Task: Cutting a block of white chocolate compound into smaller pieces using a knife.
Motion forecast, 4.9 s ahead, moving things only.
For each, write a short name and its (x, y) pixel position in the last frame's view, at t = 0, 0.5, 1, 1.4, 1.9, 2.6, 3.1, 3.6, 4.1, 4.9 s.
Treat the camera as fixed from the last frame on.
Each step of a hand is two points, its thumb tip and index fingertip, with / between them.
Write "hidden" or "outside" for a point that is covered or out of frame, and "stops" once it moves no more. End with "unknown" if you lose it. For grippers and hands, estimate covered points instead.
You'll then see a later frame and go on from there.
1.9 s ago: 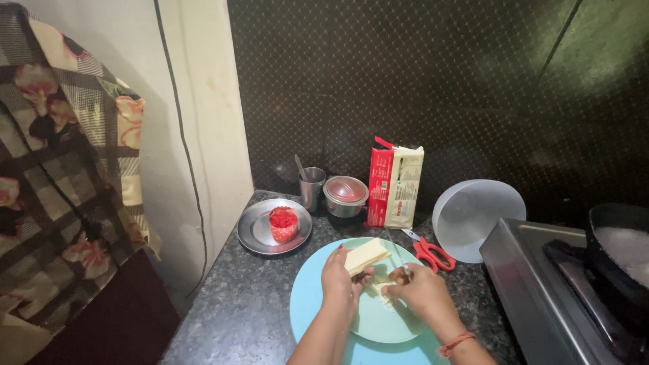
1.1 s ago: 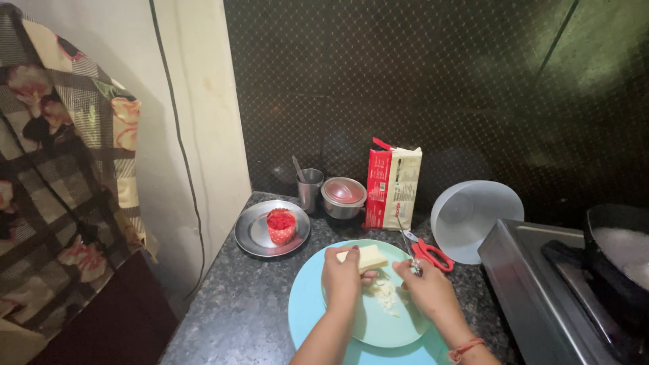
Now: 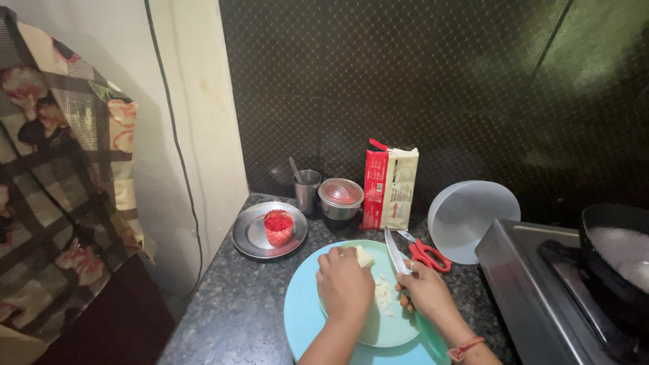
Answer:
knife with teal handle: (405, 276) (404, 273) (394, 264) (392, 262) (391, 258) (382, 260) (391, 263) (387, 267) (382, 266) (392, 262)
left hand: (363, 268)/(353, 252) (382, 284)/(376, 279) (380, 267)/(381, 265) (377, 272)/(380, 266) (381, 266)/(388, 265) (373, 266)/(381, 269) (380, 270)/(384, 272) (382, 268)/(385, 272) (384, 269)/(388, 273) (377, 270)/(378, 267)
right hand: (401, 277)/(401, 264) (398, 275)/(403, 261) (386, 264)/(379, 260) (383, 264)/(387, 254) (389, 264)/(393, 244) (382, 268)/(385, 250) (386, 280)/(390, 238) (385, 278)/(384, 246) (390, 278)/(383, 256) (399, 266)/(401, 266)

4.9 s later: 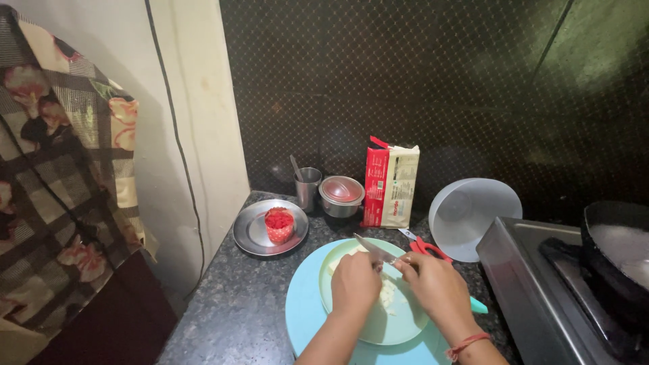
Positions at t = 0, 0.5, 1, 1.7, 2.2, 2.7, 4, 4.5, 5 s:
knife with teal handle: (391, 261) (404, 263) (407, 260) (391, 253) (387, 250) (383, 258) (392, 260) (384, 254) (399, 259)
left hand: (376, 269)/(377, 266) (383, 280)/(383, 278) (387, 274)/(383, 269) (387, 265)/(370, 250) (387, 263)/(365, 246) (373, 266)/(361, 251) (364, 270)/(362, 272) (379, 266)/(370, 254) (371, 284)/(371, 281)
right hand: (398, 265)/(400, 265) (400, 269)/(409, 261) (403, 268)/(410, 261) (392, 258)/(392, 267) (392, 256)/(392, 255) (392, 261)/(395, 265) (390, 262)/(393, 260) (387, 259)/(385, 257) (385, 275)/(396, 251)

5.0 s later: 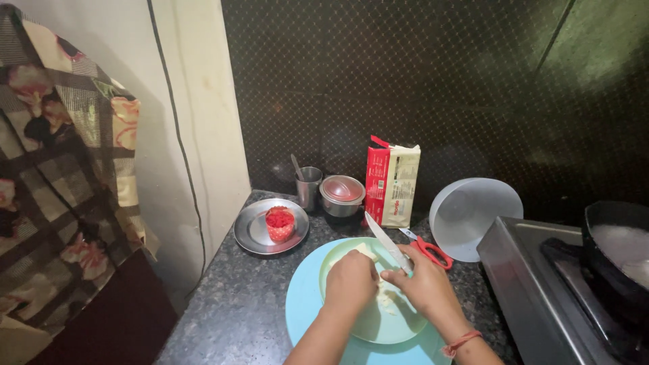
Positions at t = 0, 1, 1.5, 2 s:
knife with teal handle: (400, 258) (385, 246) (389, 241) (385, 246)
left hand: (372, 282)/(372, 279) (385, 262)/(388, 263) (389, 257)/(390, 255) (385, 260)/(386, 263)
right hand: (386, 274)/(397, 249) (391, 252)/(391, 244) stops

